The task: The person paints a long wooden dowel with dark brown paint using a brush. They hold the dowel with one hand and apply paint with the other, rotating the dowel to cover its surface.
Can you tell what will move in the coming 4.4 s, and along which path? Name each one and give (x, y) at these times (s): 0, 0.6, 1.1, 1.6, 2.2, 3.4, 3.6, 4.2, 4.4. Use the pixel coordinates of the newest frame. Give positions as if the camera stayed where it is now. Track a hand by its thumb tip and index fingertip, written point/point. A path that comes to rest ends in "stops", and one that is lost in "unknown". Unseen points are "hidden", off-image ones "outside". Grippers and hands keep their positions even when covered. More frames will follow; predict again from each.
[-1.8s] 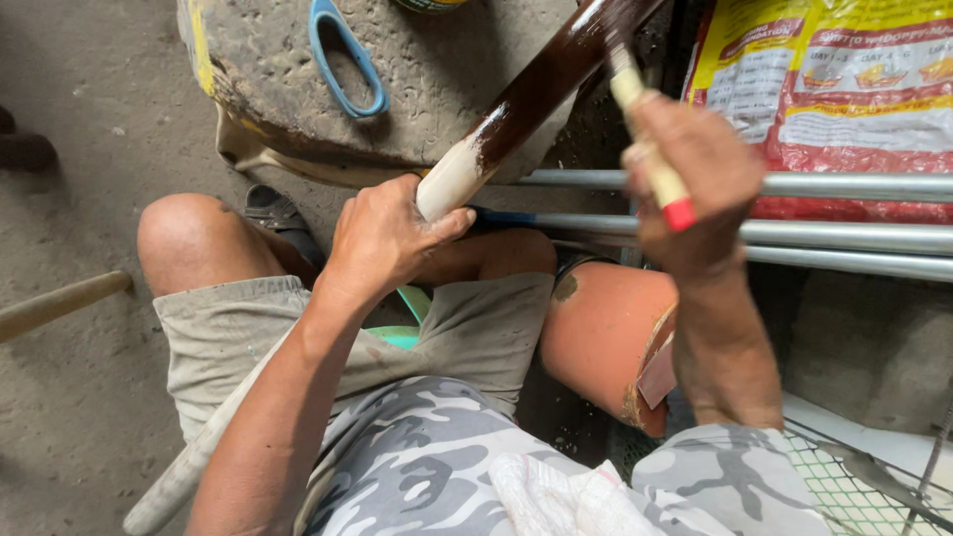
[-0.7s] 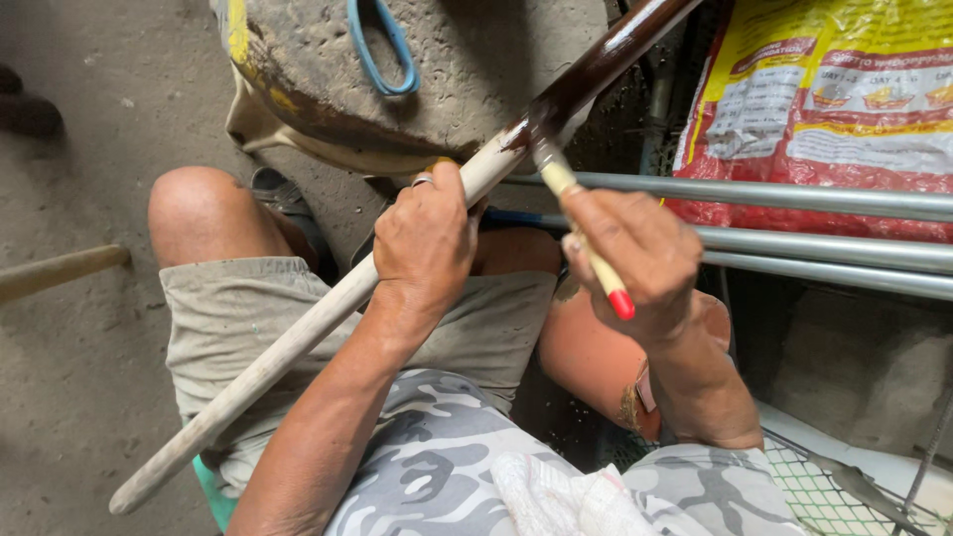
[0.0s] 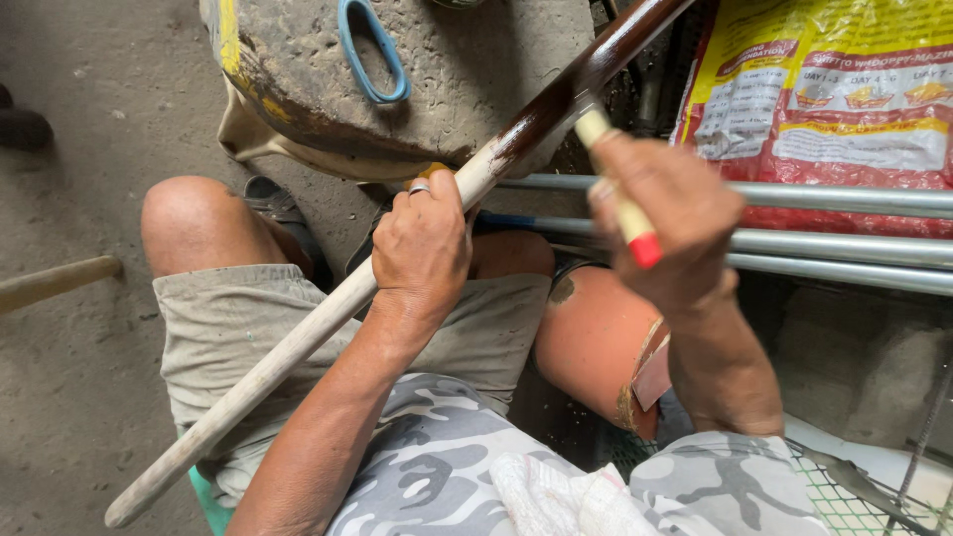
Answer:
long partly painted wooden dowel: (490, 162) (479, 170) (474, 141) (461, 145) (455, 160) (449, 148) (432, 156) (445, 154) (453, 147)
paintbrush with red-tipped cream handle: (610, 167) (745, 80) (574, 224) (787, 43) (579, 257) (543, 241) (547, 247) (654, 163) (608, 210)
left hand: (458, 201)/(444, 201) (466, 204)/(436, 202) (475, 184)/(432, 177) (469, 184)/(428, 168) (451, 216)/(435, 184) (439, 201)/(414, 174) (424, 203)/(403, 181) (444, 215)/(425, 204) (451, 209)/(428, 203)
right hand: (603, 180)/(608, 142) (735, 77)/(726, 51) (574, 233)/(579, 194) (770, 63)/(792, 26) (569, 281)/(582, 232) (526, 255)/(549, 218) (533, 275)/(554, 231) (634, 185)/(665, 146) (585, 227)/(621, 183)

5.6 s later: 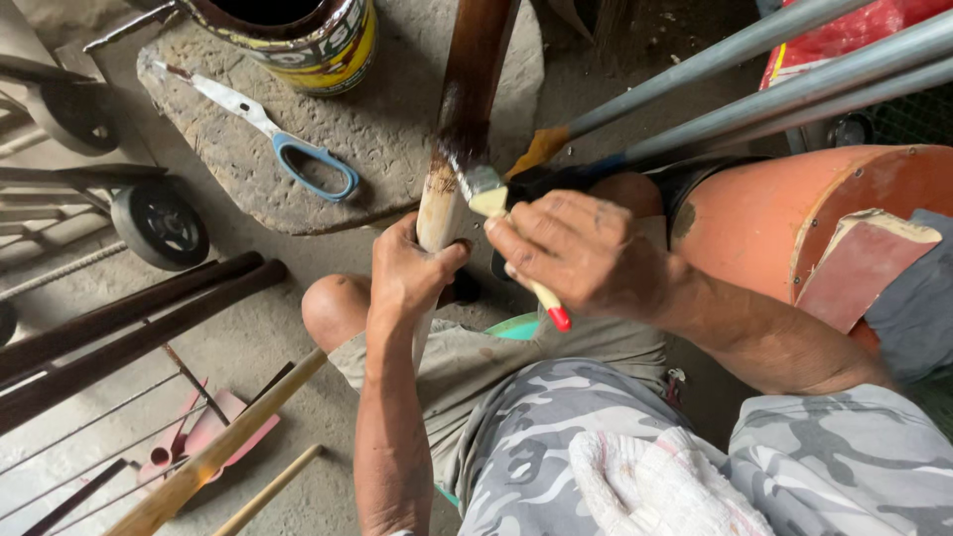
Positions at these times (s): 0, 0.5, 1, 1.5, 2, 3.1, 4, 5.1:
long partly painted wooden dowel: (444, 174) (446, 180) (445, 183) (439, 196) (435, 189) (429, 201) (423, 194) (440, 190)
paintbrush with red-tipped cream handle: (506, 231) (532, 264) (520, 232) (571, 113) (505, 244) (521, 265) (500, 249) (509, 255)
left hand: (463, 246)/(450, 232) (461, 239)/(424, 220) (462, 235)/(421, 213) (457, 238)/(424, 217) (459, 235)/(420, 227) (449, 242)/(429, 230) (443, 239)/(408, 226) (459, 235)/(424, 236)
right hand: (511, 257)/(496, 220) (532, 280)/(518, 244) (522, 250)/(509, 216) (565, 145)/(561, 104) (511, 271)/(493, 234) (527, 280)/(511, 246) (505, 266)/(487, 234) (515, 280)/(499, 245)

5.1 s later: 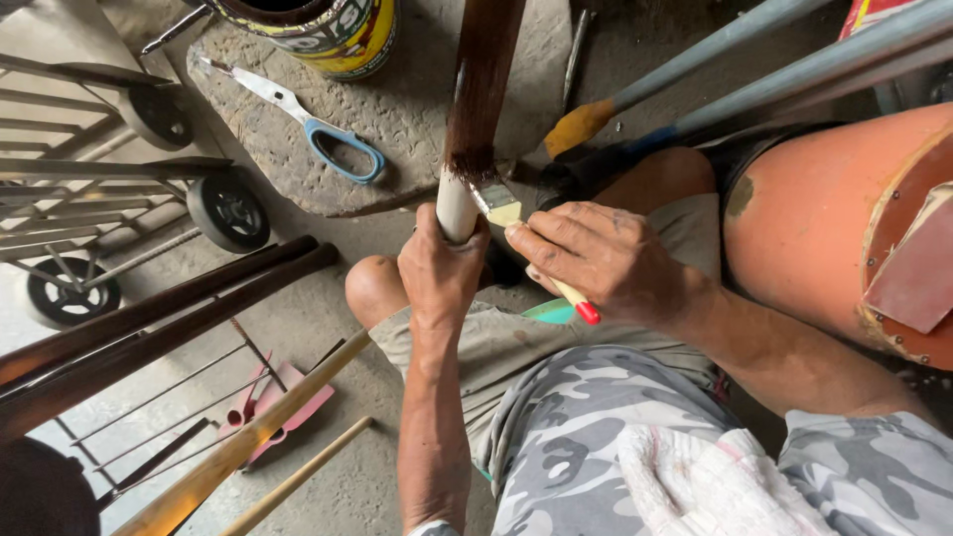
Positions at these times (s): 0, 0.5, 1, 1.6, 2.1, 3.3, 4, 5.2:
long partly painted wooden dowel: (463, 171) (472, 182) (469, 183) (466, 178) (457, 191) (460, 174) (461, 158) (465, 155)
paintbrush with red-tipped cream handle: (529, 241) (580, 154) (549, 262) (554, 191) (550, 237) (557, 142) (545, 211) (585, 78)
left hand: (482, 218)/(447, 218) (490, 230)/(468, 218) (485, 236)/(481, 222) (483, 230)/(448, 202) (472, 229)/(444, 199) (479, 215)/(454, 211) (480, 203)/(458, 194) (477, 197)/(448, 200)
right hand: (536, 267)/(517, 231) (576, 176)/(567, 136) (545, 279)/(532, 239) (547, 212)/(546, 170) (547, 258)/(531, 221) (559, 160)/(548, 120) (550, 226)/(529, 194) (591, 109)/(569, 62)

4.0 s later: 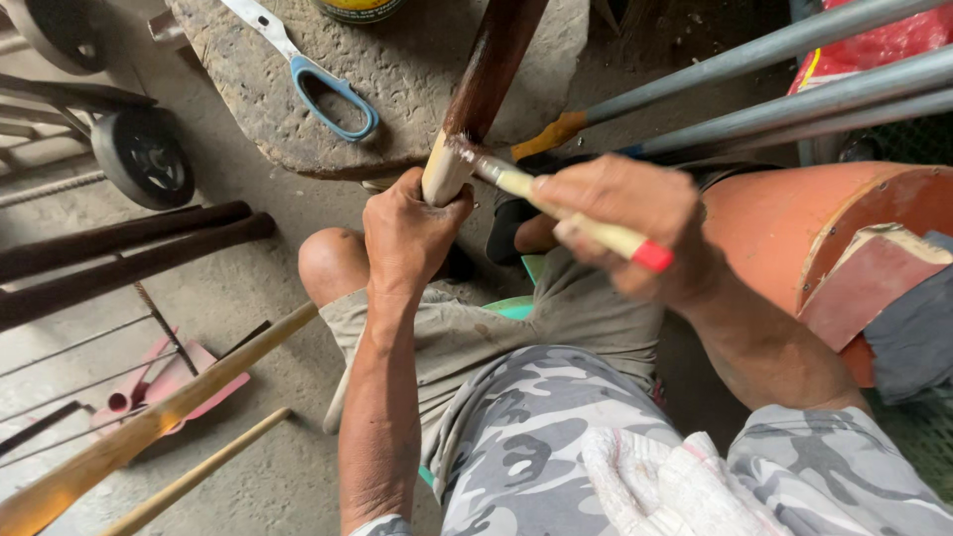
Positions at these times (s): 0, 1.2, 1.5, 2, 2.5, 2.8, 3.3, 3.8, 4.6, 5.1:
long partly painted wooden dowel: (456, 146) (461, 143) (469, 138) (471, 139) (474, 144) (478, 135) (482, 130) (480, 124) (498, 113) (497, 102)
paintbrush with red-tipped cream handle: (555, 203) (627, 75) (523, 223) outside (509, 214) outside (500, 219) (551, 204) (612, 17) (520, 175)
left hand: (469, 194)/(445, 182) (466, 187)/(435, 187) (470, 189)/(435, 188) (468, 189)/(435, 195) (473, 190)/(440, 193) (469, 201)/(443, 191) (475, 205)/(458, 194) (474, 214)/(448, 187) (487, 195)/(458, 186) (499, 195)/(453, 185)
right hand: (557, 219)/(543, 183) (624, 106)/(616, 56) (530, 234)/(513, 200) (622, 20)/outside (520, 224)/(504, 186) outside (513, 233)/(487, 197) (548, 217)/(536, 177) (615, 49)/outside (526, 190)/(502, 155)

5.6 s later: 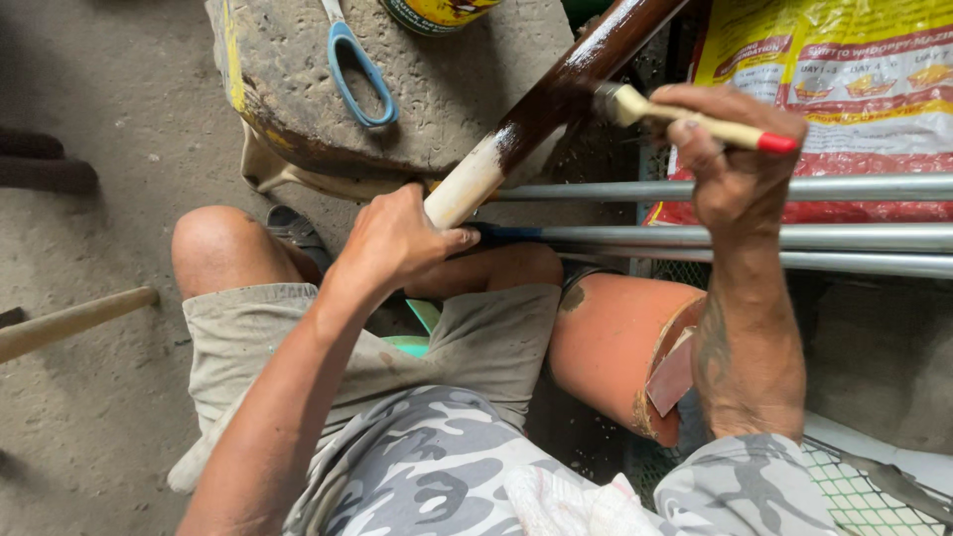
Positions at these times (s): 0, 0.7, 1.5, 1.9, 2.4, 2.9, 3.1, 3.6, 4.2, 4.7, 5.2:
long partly painted wooden dowel: (494, 156) (488, 131) (493, 140) (490, 138) (481, 151) (482, 149) (473, 157) (491, 145) (477, 144) stops
paintbrush with red-tipped cream handle: (689, 121) (620, 117) (641, 136) (593, 123) (589, 169) (546, 104) (476, 140) (580, 43) (532, 214) (721, 93) (551, 226)
left hand: (470, 233)/(427, 218) (458, 214)/(423, 199) (454, 217)/(423, 200) (452, 215)/(421, 197) (447, 214)/(422, 200) (446, 213)/(424, 199) (444, 211)/(423, 197) (443, 210)/(424, 198) (450, 210)/(414, 195) (452, 209)/(418, 188) (464, 208)/(421, 201)
right hand: (677, 108)/(662, 91) (606, 137)/(613, 104) (633, 136)/(618, 118) (586, 142)/(590, 105) (587, 169)/(569, 145) (532, 105)/(555, 98) (452, 138)/(485, 132) (598, 1)/(575, 29) (536, 230)/(539, 197) (701, 97)/(705, 65) (546, 239)/(554, 201)

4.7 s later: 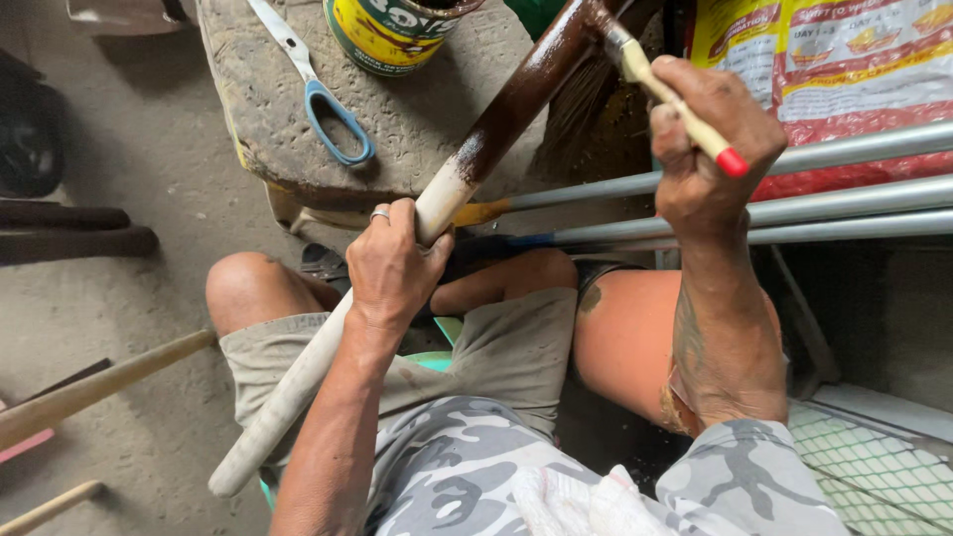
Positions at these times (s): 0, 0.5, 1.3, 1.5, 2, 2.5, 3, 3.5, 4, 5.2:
paintbrush with red-tipped cream handle: (669, 95) (527, 240) (620, 111) (549, 181) (553, 211) (595, 130) (548, 240) (600, 151) (617, 143) (624, 197)
left hand: (449, 231)/(412, 216) (458, 229)/(417, 227) (452, 226)/(409, 225) (456, 223)/(406, 226) (449, 226)/(404, 225) (453, 232)/(400, 215) (432, 240)/(406, 224) (437, 252)/(421, 227) (436, 247)/(417, 212) (438, 251)/(408, 235)
right hand: (648, 102)/(650, 71) (526, 252)/(525, 217) (613, 130)/(622, 98) (545, 199)/(548, 162) (556, 221)/(546, 194) (590, 152)/(593, 115) (544, 255)/(538, 223) (590, 183)/(598, 146) (617, 152)/(609, 126) (619, 205)/(611, 177)

